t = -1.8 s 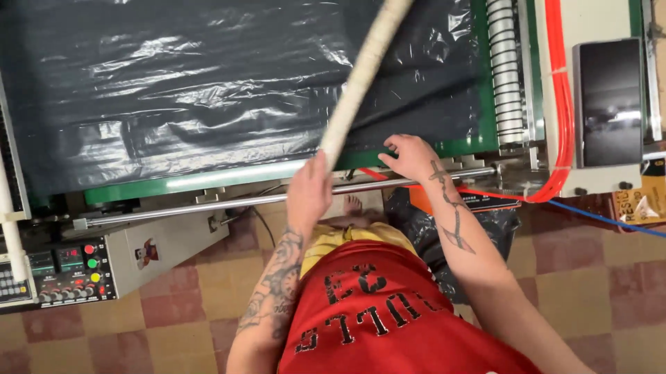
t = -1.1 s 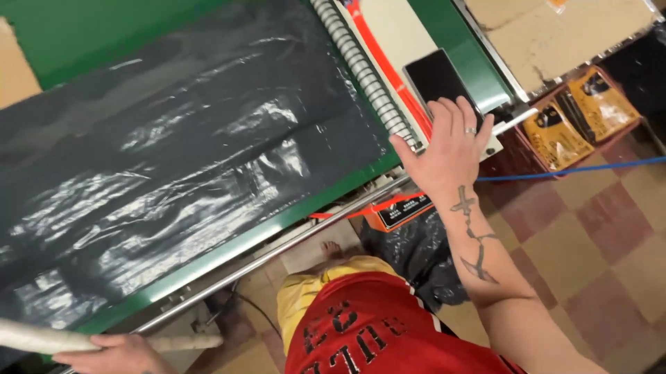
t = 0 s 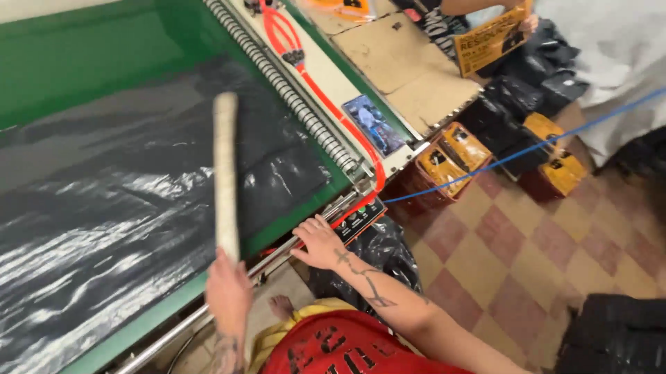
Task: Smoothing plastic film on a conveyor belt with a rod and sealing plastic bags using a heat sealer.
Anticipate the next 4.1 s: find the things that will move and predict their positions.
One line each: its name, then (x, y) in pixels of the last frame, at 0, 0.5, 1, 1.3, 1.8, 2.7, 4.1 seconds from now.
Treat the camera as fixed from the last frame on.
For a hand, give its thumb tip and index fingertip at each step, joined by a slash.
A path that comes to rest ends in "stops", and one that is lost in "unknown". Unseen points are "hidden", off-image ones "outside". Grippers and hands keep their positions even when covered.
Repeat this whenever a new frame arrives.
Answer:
long white wrapped rod: (226, 213) (154, 253) (46, 313) (246, 239) (195, 207) outside outside
right hand: (291, 254)/(296, 235) (273, 240)/(296, 241) (278, 227)/(294, 227) (283, 228)/(295, 233) (283, 235)/(282, 227) (285, 243)/(295, 232) (281, 240)/(296, 237)

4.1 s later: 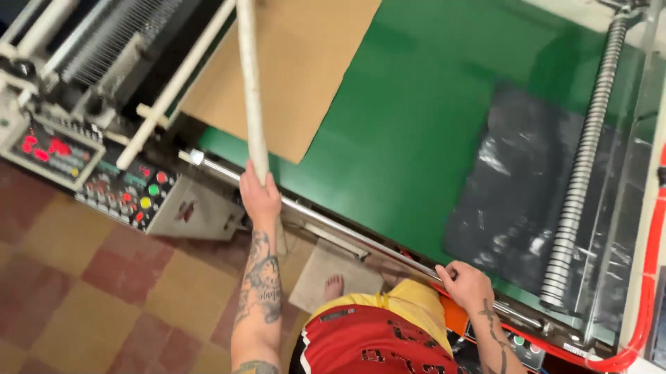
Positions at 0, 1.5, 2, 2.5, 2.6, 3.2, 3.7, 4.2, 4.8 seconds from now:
long white wrapped rod: (254, 114) (418, 189) (238, 106) (241, 106) (241, 104) (236, 121) (418, 198) (424, 190) (241, 100)
left hand: (267, 174)/(248, 161) (380, 235)/(378, 213) (254, 169)/(236, 155) (255, 170)/(237, 157) (255, 170)/(237, 157) (257, 168)/(235, 157) (396, 238)/(392, 215) (379, 228)/(380, 205) (264, 172)/(244, 158)
right hand: (438, 267)/(447, 280) (438, 263)/(448, 254) (432, 250)/(448, 240) (436, 251)/(448, 242) (435, 251)/(448, 242) (435, 249)/(446, 241) (436, 248)/(446, 241) (440, 245)/(449, 240) (432, 247)/(445, 241)

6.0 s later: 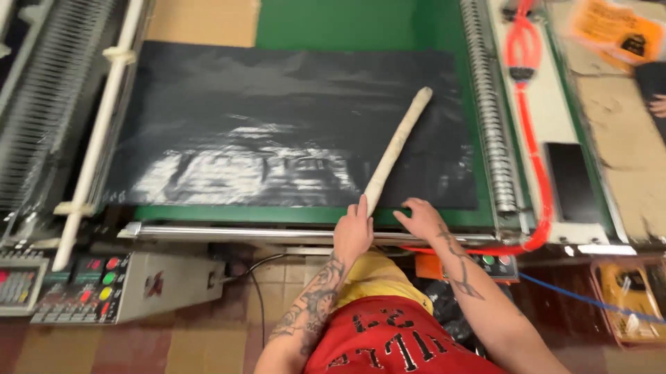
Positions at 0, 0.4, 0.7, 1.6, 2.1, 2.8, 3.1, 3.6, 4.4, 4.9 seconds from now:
long white wrapped rod: (381, 177) (190, 159) (205, 172) (263, 156) (169, 173) (366, 184) (384, 176) (310, 165) (353, 175) (256, 162)
left hand: (369, 220)/(361, 197) (231, 219)/(208, 209) (232, 214)/(210, 205) (274, 216)/(257, 201) (214, 214)/(188, 211) (365, 224)/(355, 203) (373, 226)/(366, 204) (297, 224)/(289, 209) (350, 223)/(339, 204) (273, 216)/(255, 204)
right hand: (396, 213)/(403, 207) (389, 222)/(402, 214) (387, 245)/(399, 220) stops

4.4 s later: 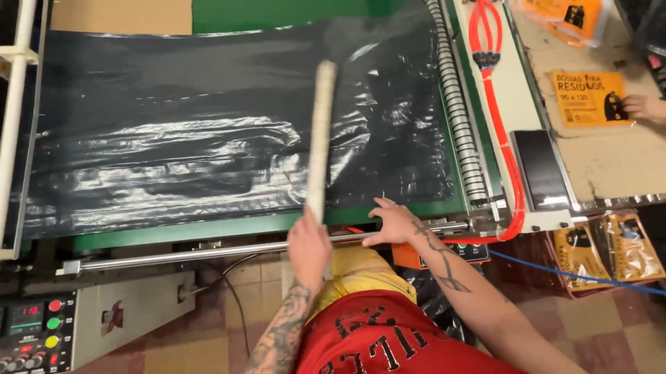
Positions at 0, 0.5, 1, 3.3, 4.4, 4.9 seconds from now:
long white wrapped rod: (317, 177) (207, 175) (106, 210) (312, 164) hidden hidden
left hand: (321, 227)/(306, 209) (235, 231)/(213, 221) (160, 237)/(128, 241) (316, 212)/(309, 204) unknown
right hand: (361, 245)/(369, 216) (359, 244)/(370, 213) (360, 242)/(369, 214) (368, 212)/(372, 206) (380, 206)/(389, 223) (390, 207)/(392, 223)

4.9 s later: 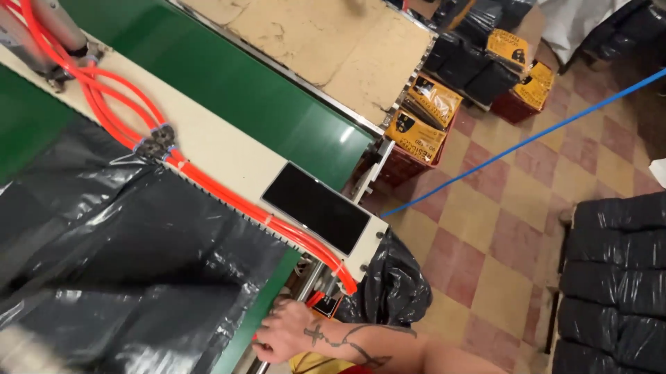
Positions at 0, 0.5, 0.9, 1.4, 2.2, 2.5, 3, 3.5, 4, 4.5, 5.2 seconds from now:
long white wrapped rod: hidden (195, 312) outside outside (184, 337) outside outside outside outside outside outside
right hand: (254, 337)/(273, 340) (258, 341)/(271, 344) (251, 348)/(258, 322) (248, 334)/(259, 317) (258, 311)/(278, 311) (250, 326)/(265, 316) (246, 299)/(263, 295) (250, 301)/(270, 297) (248, 306)/(271, 304) (371, 247)/(380, 248) (347, 314)/(348, 307)

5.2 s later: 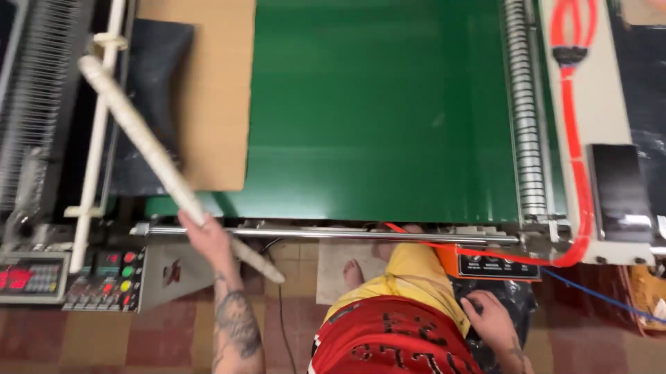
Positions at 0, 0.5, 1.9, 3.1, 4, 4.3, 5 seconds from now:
long white wrapped rod: (166, 175) (338, 192) (185, 154) (377, 186) (229, 156) (177, 181) (438, 181)
left hand: (207, 218)/(183, 211) (341, 223)/(326, 202) (209, 220)/(185, 206) (374, 225)/(361, 203) (260, 216)/(236, 206) (218, 212)/(189, 210) (428, 227)/(419, 199)
right hand: (465, 301)/(467, 300) (445, 282)/(450, 286) (400, 221)/(417, 209) (404, 221)/(411, 212) (493, 286)/(527, 257) (488, 282)/(528, 255) (489, 289)/(524, 266)

